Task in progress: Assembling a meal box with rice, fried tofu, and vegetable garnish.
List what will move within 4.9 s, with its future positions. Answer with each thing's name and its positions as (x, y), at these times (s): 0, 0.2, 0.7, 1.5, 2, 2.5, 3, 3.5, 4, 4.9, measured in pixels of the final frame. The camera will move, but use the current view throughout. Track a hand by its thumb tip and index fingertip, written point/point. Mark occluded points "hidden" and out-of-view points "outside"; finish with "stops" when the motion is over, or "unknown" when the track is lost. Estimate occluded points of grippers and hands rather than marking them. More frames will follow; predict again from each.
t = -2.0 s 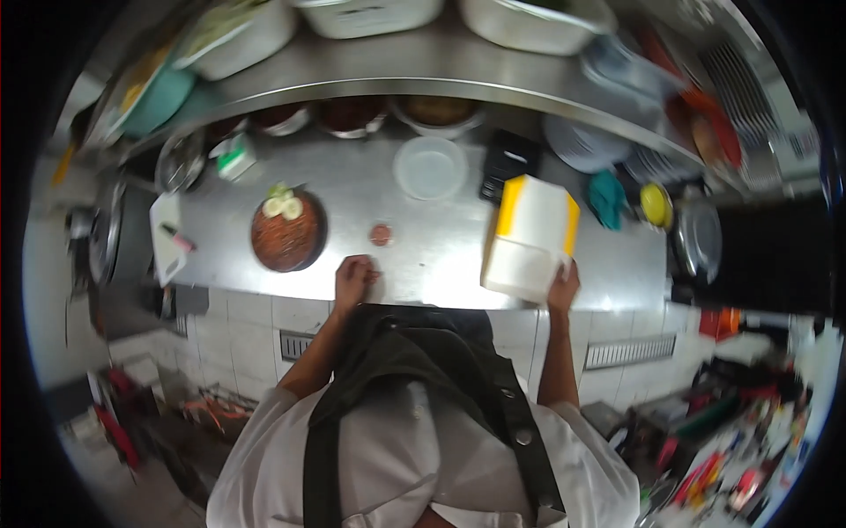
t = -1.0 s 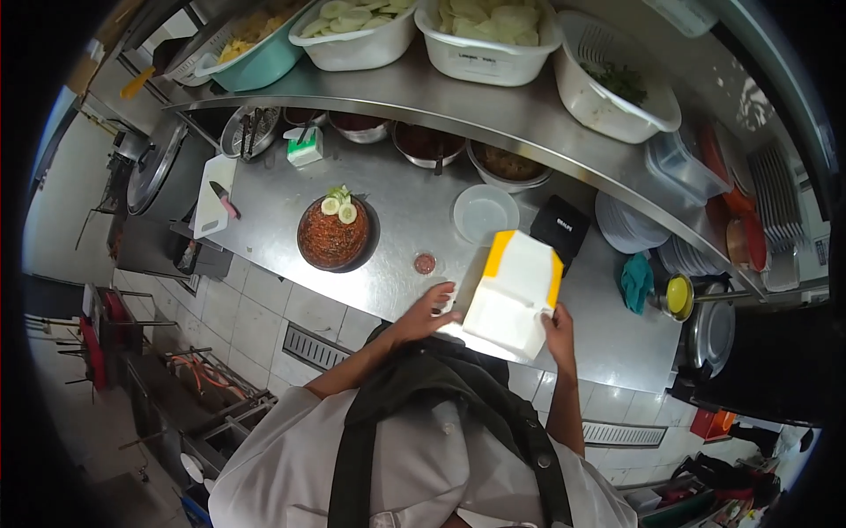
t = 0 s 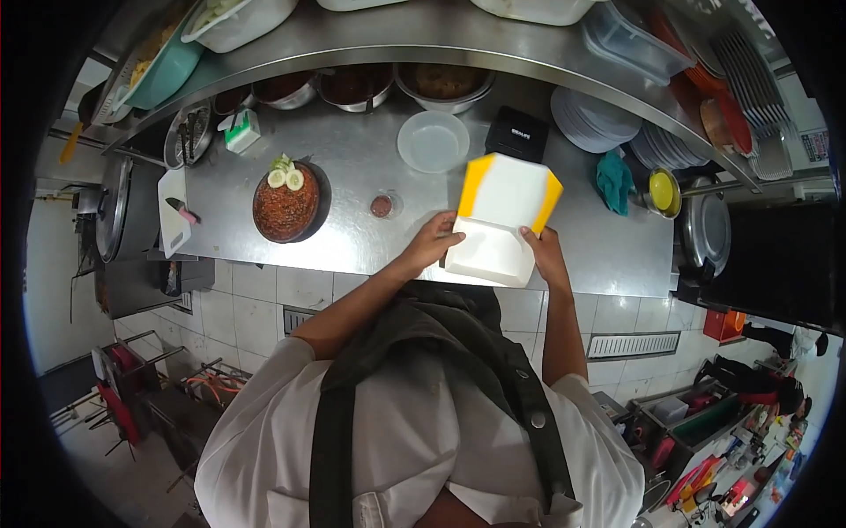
white and yellow paper meal box: (501, 222) (484, 231) (487, 239) (516, 201) stops
pale cabbage leaf: hidden hidden hidden hidden hidden hidden hidden hidden (368, 114) (506, 240)
left hand: (463, 235)/(458, 215) (464, 229)/(462, 210) (465, 234)/(452, 206) (372, 236)/(370, 227) (385, 203)/(379, 198) (388, 225)/(387, 214) (382, 227)/(382, 217) (387, 225)/(390, 212) (359, 111)/(367, 87) (507, 211)/(508, 207)
right hand: (520, 232)/(520, 231) (504, 235)/(511, 219) (505, 252)/(511, 230) (413, 210)/(408, 188) (397, 149)/(384, 132) outside outside outside (399, 152)/(381, 144) (524, 224)/(512, 219)

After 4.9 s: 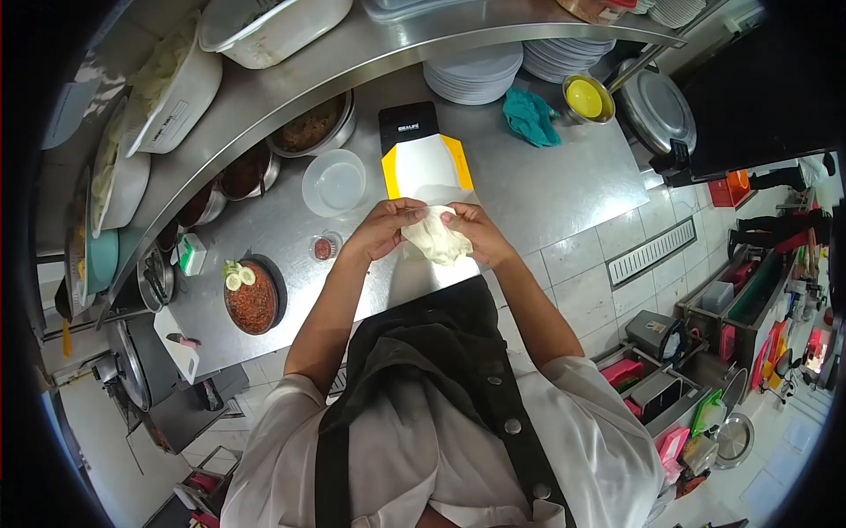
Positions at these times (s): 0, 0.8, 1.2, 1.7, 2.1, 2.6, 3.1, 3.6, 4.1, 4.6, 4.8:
pale cabbage leaf: (438, 236) (457, 203) (461, 208) (467, 214) stops
cucumber slices: hidden hidden hidden hidden (84, 179) (393, 234) (467, 216) (465, 205) (469, 215) stops
left hand: (422, 210)/(425, 204) (456, 188)/(457, 169) (387, 255)/(380, 235) (297, 288)/(288, 274) (275, 278)/(272, 265) (384, 243)/(390, 234) (463, 218)/(472, 203) (453, 207)/(453, 193) (395, 247)/(391, 227) (326, 279)/(320, 265) (322, 272)/(319, 258)
right hand: (445, 214)/(434, 214) (477, 198)/(481, 190) (316, 231)/(299, 217) (131, 169)/(118, 173) (103, 171)/(94, 146) (397, 251)/(395, 222) (469, 230)/(467, 201) (477, 221)/(478, 199) outside outside outside

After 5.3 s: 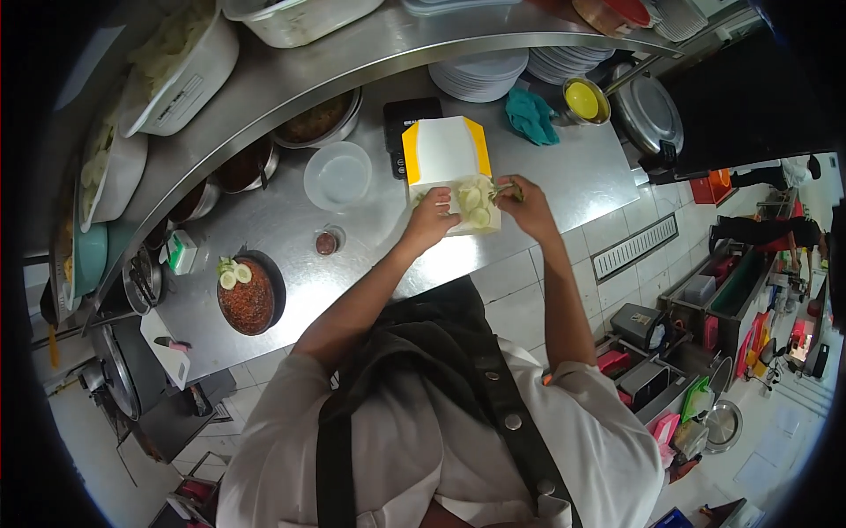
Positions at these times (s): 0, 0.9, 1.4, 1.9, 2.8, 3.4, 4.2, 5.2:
pale cabbage leaf: (476, 205) (483, 205) (338, 171) (268, 198) (76, 136) hidden hidden hidden
cucumber slices: (473, 206) (480, 199) (332, 167) (269, 194) (76, 133) hidden hidden hidden
green basil sprig: (504, 193) (506, 202) (394, 181) (361, 185) outside hidden hidden hidden
small yellow plastic bowl: (580, 99) (580, 99) (580, 99) (580, 99) (580, 99) (600, 104) (604, 162) (635, 177)
rice cooker lid: (649, 115) (649, 115) (649, 115) (649, 115) (649, 115) (649, 115) (649, 115) (641, 52)
left hand: (459, 217)/(450, 195) (487, 213)/(483, 186) (360, 170)/(346, 156) (294, 192)/(287, 177) (79, 152)/(80, 137) (66, 193)/(54, 191) (592, 165)/(583, 153) (632, 182)/(623, 173)
right hand: (500, 199)/(498, 193) (504, 207)/(503, 203) (406, 179)/(401, 173) (356, 192)/(347, 181) outside (565, 116)/(567, 116) (620, 182)/(619, 174) (638, 57)/(623, 49)

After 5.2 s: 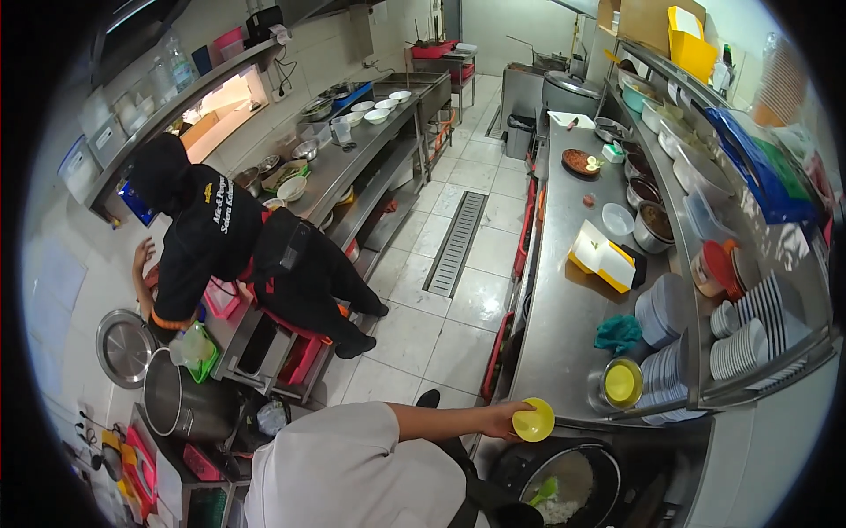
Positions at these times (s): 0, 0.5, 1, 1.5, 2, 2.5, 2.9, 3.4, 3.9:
small yellow plastic bowl: (533, 420) (530, 438) (583, 486) (579, 467) (554, 452) (565, 487) (574, 497) (558, 489) (558, 484)
rice cooker lid: (644, 513) (675, 519) outside stops
green plastic rice paddle: (543, 492) (543, 492) (543, 492) (543, 492) (543, 492) (543, 492) (543, 492) (568, 495) (543, 510)
left hand: (534, 407)/(539, 416) (531, 417)/(532, 427) (546, 447)/(546, 430) (540, 453)/(543, 438) (540, 453)/(542, 438) (568, 461)/(572, 458) (569, 462)/(574, 473) (574, 471)/(569, 481) (563, 466)/(566, 479)
right hand: (639, 508)/(649, 496) outside (578, 486)/(590, 492) (580, 468)/(587, 471) (545, 450)/(551, 456) (583, 493)/(570, 482) (527, 485)/(534, 488) (557, 518)/(572, 504) (525, 526)/(551, 523)

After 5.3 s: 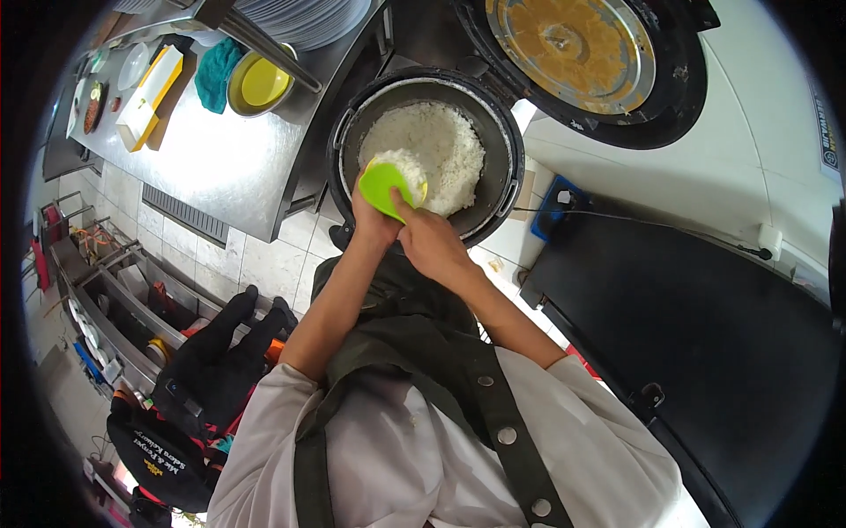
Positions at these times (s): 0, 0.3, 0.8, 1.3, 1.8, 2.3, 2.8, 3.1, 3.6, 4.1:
small yellow plastic bowl: (395, 182) (392, 179) (364, 189) (311, 238) (320, 219) (400, 165) (411, 189) (396, 178) stops
green plastic rice paddle: (386, 190) (435, 155) (440, 156) (404, 145) (401, 165) (415, 159) (418, 192) (428, 200) (408, 172) (416, 192)
left hand: (368, 170)/(390, 159) (365, 164)/(389, 150) (333, 173)/(357, 164) (278, 229)/(298, 214) (290, 207)/(311, 195) (371, 149)/(395, 140) (386, 170)/(411, 164) (372, 163)/(396, 152) (378, 156)/(398, 148) (374, 164)/(399, 154)
right hand: (410, 229)/(401, 188) (447, 203)/(439, 162) (443, 165)/(447, 158) (413, 149)/(416, 152) (415, 163)/(415, 159) (447, 196)/(440, 169) (439, 212)/(435, 191) (443, 217)/(441, 197) (426, 195)/(422, 180) (427, 221)/(428, 200)

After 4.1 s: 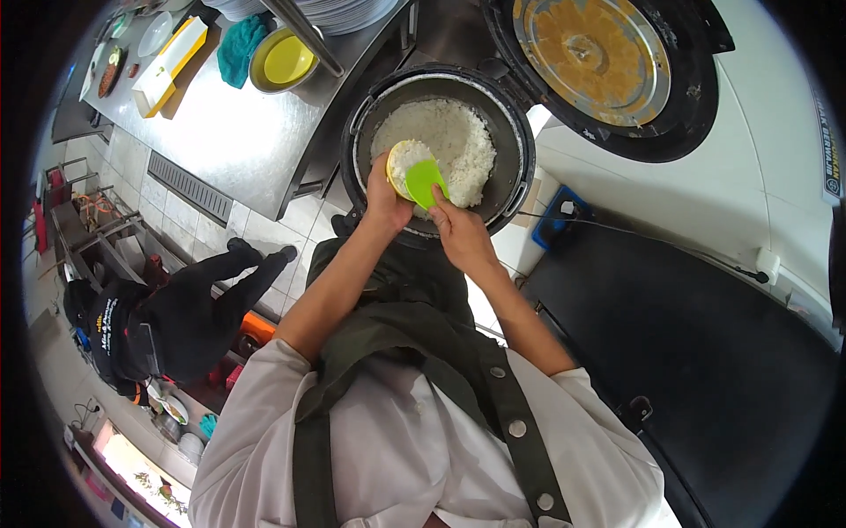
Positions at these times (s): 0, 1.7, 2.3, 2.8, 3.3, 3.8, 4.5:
small yellow plastic bowl: (411, 169) (406, 175) (415, 139) (189, 106) (165, 104) (195, 88) (317, 67)
green plastic rice paddle: (426, 183) (409, 174) (406, 168) stops
left hand: (388, 151)/(413, 145) (385, 156)/(409, 149) (340, 118)/(365, 116) (147, 110)/(136, 116) (157, 118)/(153, 114) (170, 83)/(176, 77) unknown
right hand: (435, 211)/(437, 192) (429, 184)/(425, 180) (455, 132)/(420, 115) (192, 71)/(184, 87) (162, 112)/(157, 104) (200, 65)/(199, 69) (327, 67)/(346, 53)

